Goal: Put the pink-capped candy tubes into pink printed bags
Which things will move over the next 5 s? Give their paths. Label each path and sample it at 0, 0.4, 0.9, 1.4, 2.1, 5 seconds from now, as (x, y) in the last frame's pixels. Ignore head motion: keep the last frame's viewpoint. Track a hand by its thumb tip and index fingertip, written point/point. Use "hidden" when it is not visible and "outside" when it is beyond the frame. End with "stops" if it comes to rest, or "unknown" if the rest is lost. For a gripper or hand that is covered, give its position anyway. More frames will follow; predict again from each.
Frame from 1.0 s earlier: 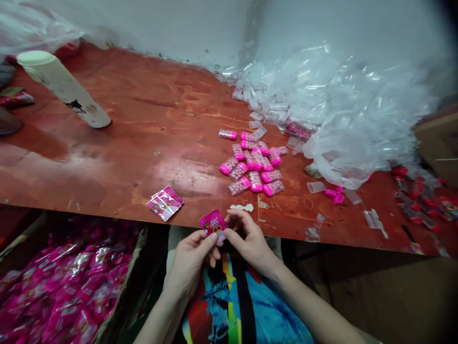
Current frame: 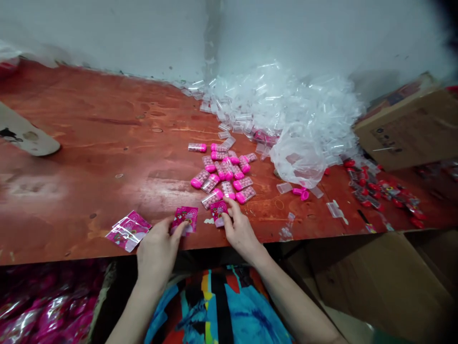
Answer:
pink printed bag: (219, 212) (217, 212) (210, 216) (218, 216) (222, 218) hidden
left hand: (188, 221)/(178, 222) (216, 219)/(215, 220) (204, 220)/(200, 232) (192, 217)/(181, 206) (227, 219)/(222, 232) unknown
right hand: (225, 215)/(222, 199) (223, 213)/(222, 202) (217, 214)/(219, 222) (222, 218)/(221, 223) (231, 218)/(229, 211) unknown

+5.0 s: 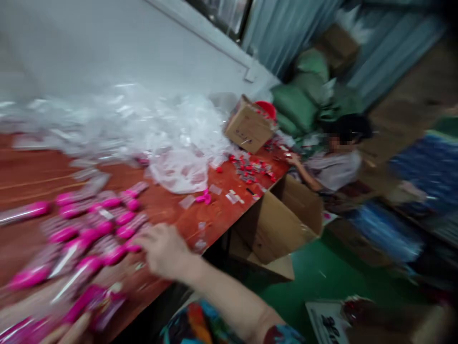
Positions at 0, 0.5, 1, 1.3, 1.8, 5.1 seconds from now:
pink printed bag: hidden (62, 313) (61, 300) (64, 297) (84, 291) hidden
pink-capped candy tube: (137, 242) (130, 247) (124, 288) (115, 298) (110, 306) hidden

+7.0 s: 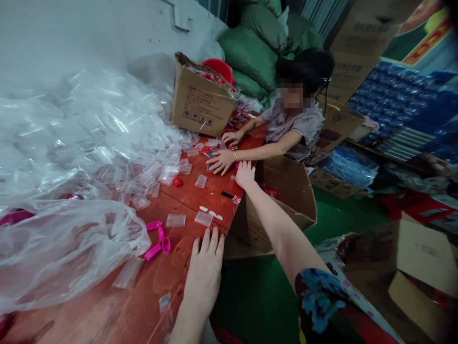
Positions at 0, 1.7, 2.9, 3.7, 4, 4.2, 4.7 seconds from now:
pink printed bag: (238, 165) outside outside outside outside outside outside
pink-capped candy tube: (238, 165) outside outside outside outside outside outside
left hand: (211, 257)/(223, 235) (197, 284)/(209, 260) (201, 304)/(211, 268) (195, 306)/(210, 271) (189, 334)/(205, 292) outside unknown
right hand: (233, 171)/(237, 163) outside (269, 215)/(277, 199) unknown

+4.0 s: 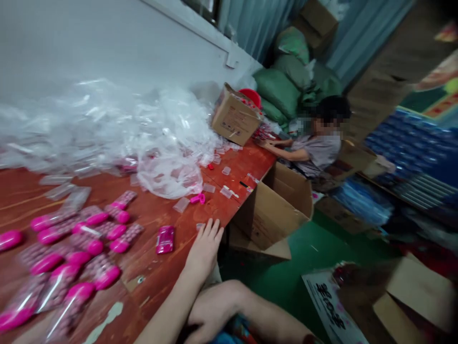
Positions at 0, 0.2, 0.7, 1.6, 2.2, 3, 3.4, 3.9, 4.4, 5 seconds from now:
pink printed bag: (166, 239) (166, 239) (154, 260) hidden hidden hidden hidden hidden hidden hidden
pink-capped candy tube: (166, 239) (166, 239) (154, 261) hidden hidden hidden hidden hidden hidden hidden
pink printed bag: hidden hidden hidden hidden hidden hidden hidden outside (77, 342) outside
left hand: (212, 243)/(224, 228) (206, 269)/(214, 251) outside/(132, 335) unknown
right hand: outside/(181, 343) (191, 275)/(179, 279) (157, 268)/(143, 258) outside outside (144, 271)/(132, 272) outside outside/(74, 313) (88, 321)/(94, 293) (89, 335)/(83, 323)

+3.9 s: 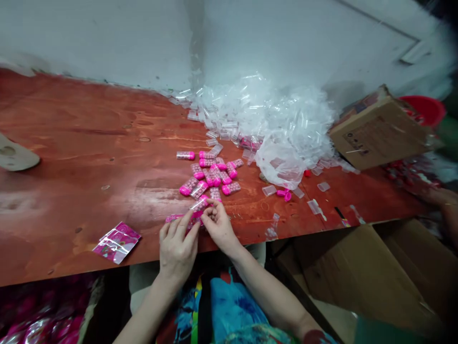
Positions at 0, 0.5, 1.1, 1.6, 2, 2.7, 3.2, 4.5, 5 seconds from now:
pink printed bag: (197, 217) (206, 216) (201, 218) (195, 226) (194, 223) (209, 220) (212, 215) (221, 220) (244, 205)
pink-capped candy tube: (215, 194) (215, 194) (215, 194) (216, 197) (222, 204) (218, 237) (222, 231) (225, 225) (244, 206)
left hand: (195, 232)/(202, 223) (206, 219)/(204, 224) (207, 221)/(201, 232) (196, 219)/(192, 231) (193, 215)/(188, 224) (214, 221)/(215, 234) (221, 221)/(222, 238) (227, 222)/(225, 237) (197, 228)/(196, 221)
right hand: (202, 216)/(206, 203) (214, 211)/(216, 200) (211, 218)/(210, 210) (221, 206)/(212, 199) (220, 210)/(215, 203) (217, 235)/(217, 218) (224, 234)/(222, 217) (229, 234)/(227, 216) (253, 216)/(250, 204)

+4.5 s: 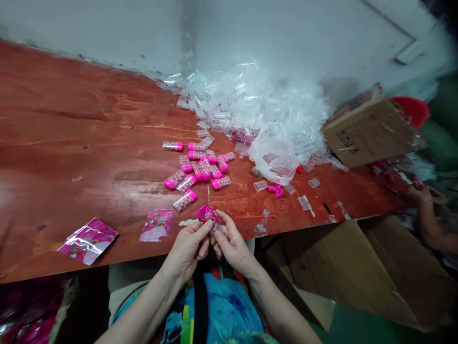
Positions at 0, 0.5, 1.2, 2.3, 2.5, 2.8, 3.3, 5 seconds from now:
pink printed bag: (208, 218) (234, 202) (235, 196) stops
pink-capped candy tube: (212, 223) (234, 202) (235, 196) stops
pink printed bag: hidden hidden (158, 221) (188, 221) (187, 217) (190, 222) (187, 218) (199, 217)
pink-capped candy tube: (221, 183) (221, 183) (212, 200) (207, 211) (204, 212) (206, 213) (203, 222) (207, 221)
left hand: (214, 219)/(212, 235) (181, 226)/(181, 218) (150, 233)/(151, 222) (184, 220)/(185, 229) (186, 218)/(188, 225) (191, 219)/(186, 236) (185, 212)/(181, 232) unknown
right hand: (216, 232)/(216, 212) (243, 213)/(241, 200) (213, 197)/(208, 195) (196, 219)/(200, 210) (193, 218)/(199, 210) (197, 217)/(202, 207) (204, 224)/(204, 213) (208, 233)/(208, 213)

